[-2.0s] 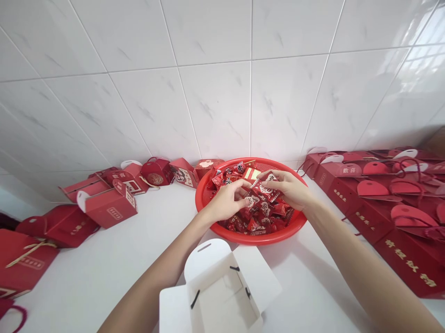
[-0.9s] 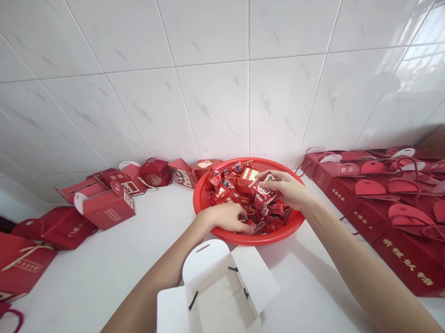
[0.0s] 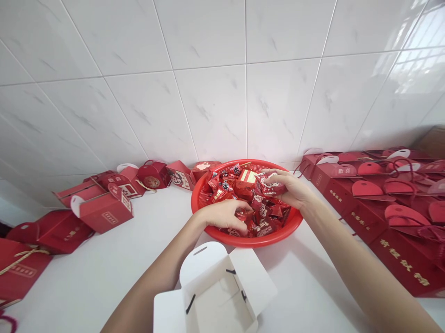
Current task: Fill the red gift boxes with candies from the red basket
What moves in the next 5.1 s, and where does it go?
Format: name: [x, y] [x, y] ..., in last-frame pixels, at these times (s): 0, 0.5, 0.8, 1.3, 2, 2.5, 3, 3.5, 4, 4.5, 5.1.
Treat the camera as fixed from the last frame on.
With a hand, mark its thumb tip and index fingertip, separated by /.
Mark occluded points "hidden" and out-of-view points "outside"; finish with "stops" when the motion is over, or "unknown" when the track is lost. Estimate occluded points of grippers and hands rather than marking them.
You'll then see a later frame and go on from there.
red candy packet with white label: [243, 216] [235, 206] [234, 206] [234, 203] [233, 201] [243, 209] [236, 226] hidden hidden hidden hidden
left hand: [245, 233]/[253, 215] [245, 197]/[247, 185] [244, 198]/[245, 183] [240, 193]/[244, 177] [235, 192]/[242, 179] [246, 212]/[257, 208] [246, 212]/[240, 224] [241, 231]/[255, 210] [247, 235]/[251, 216] [247, 230]/[249, 223] [246, 227]/[248, 227]
right hand: [263, 182]/[265, 174] [262, 188]/[263, 179] [261, 188]/[263, 181] [260, 188]/[258, 180] stops

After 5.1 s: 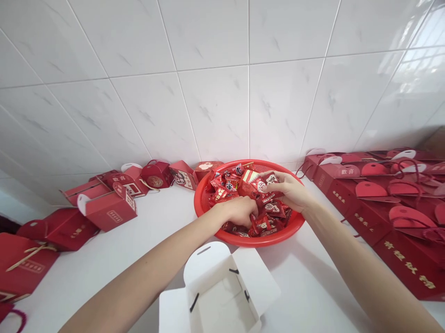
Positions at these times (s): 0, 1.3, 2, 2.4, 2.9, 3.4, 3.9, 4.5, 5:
small red candy with yellow label: hidden hidden [244, 187] [243, 189] [244, 191] [246, 193] [248, 195] [251, 192] hidden
left hand: [248, 227]/[250, 227] [248, 233]/[249, 230] [254, 199]/[254, 191] [258, 200]/[256, 192] [253, 207]/[255, 184] [252, 209]/[255, 182] [245, 208]/[253, 181] [254, 203]/[250, 197] [244, 223]/[254, 215]
right hand: [262, 191]/[261, 178] [262, 190]/[261, 179] [265, 186]/[265, 176] [262, 189]/[261, 179] [263, 188]/[264, 178] [265, 187]/[263, 177] [265, 186]/[264, 176] [267, 184]/[265, 174] [269, 182]/[268, 171]

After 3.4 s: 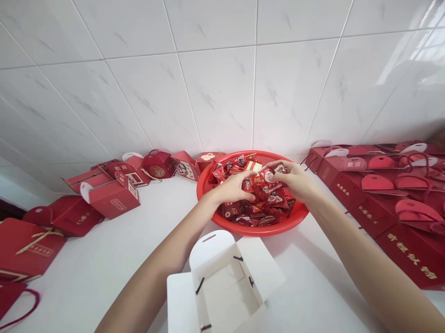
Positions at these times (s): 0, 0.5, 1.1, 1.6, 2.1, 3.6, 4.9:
bunch of red and white wrapped candies: [272, 176] [273, 176] [275, 173] [276, 171] [276, 172] [242, 231] [208, 323]
small red candy with yellow label: [248, 184] [251, 187] [254, 183] hidden hidden [207, 296] [207, 296]
left hand: [254, 200]/[258, 173] [247, 199]/[256, 173] [257, 194]/[252, 188] [246, 213]/[256, 206] [248, 215]/[255, 209] [200, 259]/[216, 245] [193, 301]/[209, 262]
right hand: [268, 178]/[267, 169] [269, 177]/[267, 167] [271, 175]/[269, 165] [273, 173]/[272, 162] [272, 174]/[270, 164] [237, 237]/[221, 218] [266, 273]/[265, 262]

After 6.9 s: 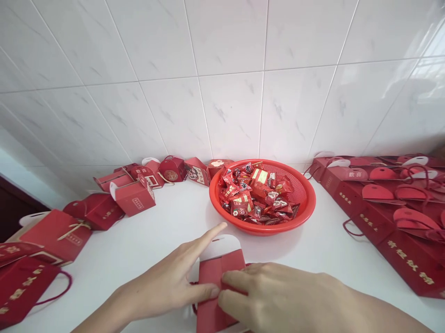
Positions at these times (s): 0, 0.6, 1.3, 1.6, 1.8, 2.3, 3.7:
red gift box with cord handles and gold characters: [221, 290] [224, 294] [225, 293] [223, 294] [222, 293] [221, 294] [227, 282]
left hand: [217, 288]/[224, 228] [219, 287]/[230, 273] [219, 297]/[226, 276] [219, 296]/[225, 278] [220, 297]/[221, 281] [219, 296]/[217, 285] [212, 255]/[205, 267]
right hand: outside/[229, 323] [239, 307]/[240, 305] [233, 284]/[264, 291] [237, 291]/[263, 278] [242, 310]/[255, 284] [240, 315]/[239, 292] outside

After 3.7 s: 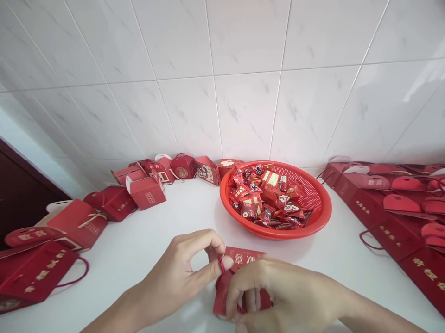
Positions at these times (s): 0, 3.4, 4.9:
left hand: [224, 256]/[217, 267] [222, 274]/[231, 283] [147, 196]/[151, 188]

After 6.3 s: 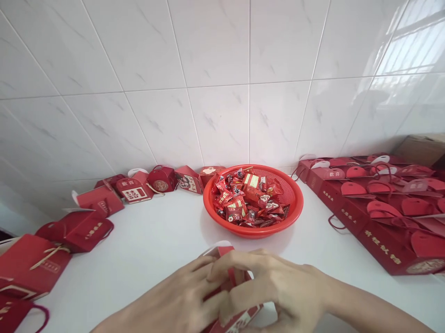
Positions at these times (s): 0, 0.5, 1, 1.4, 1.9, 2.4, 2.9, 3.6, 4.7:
light red gift box with rounded white-backed flaps: [229, 291] [226, 277] [229, 280] [234, 280] [239, 284] [242, 282] [244, 282] [242, 281] [249, 266]
left hand: [233, 319]/[261, 305] [204, 293]/[226, 286] [222, 285]/[222, 307] [231, 312]/[217, 294] outside/[238, 261] outside/[241, 254] outside/[239, 255] [236, 332]/[239, 265] [235, 311]/[238, 264]
right hand: outside [231, 300]/[227, 305] [228, 316]/[236, 293] [253, 303]/[263, 269] outside/[268, 279] outside/[258, 267] [268, 241]/[259, 218] [238, 230]/[225, 202] [257, 208]/[255, 197]

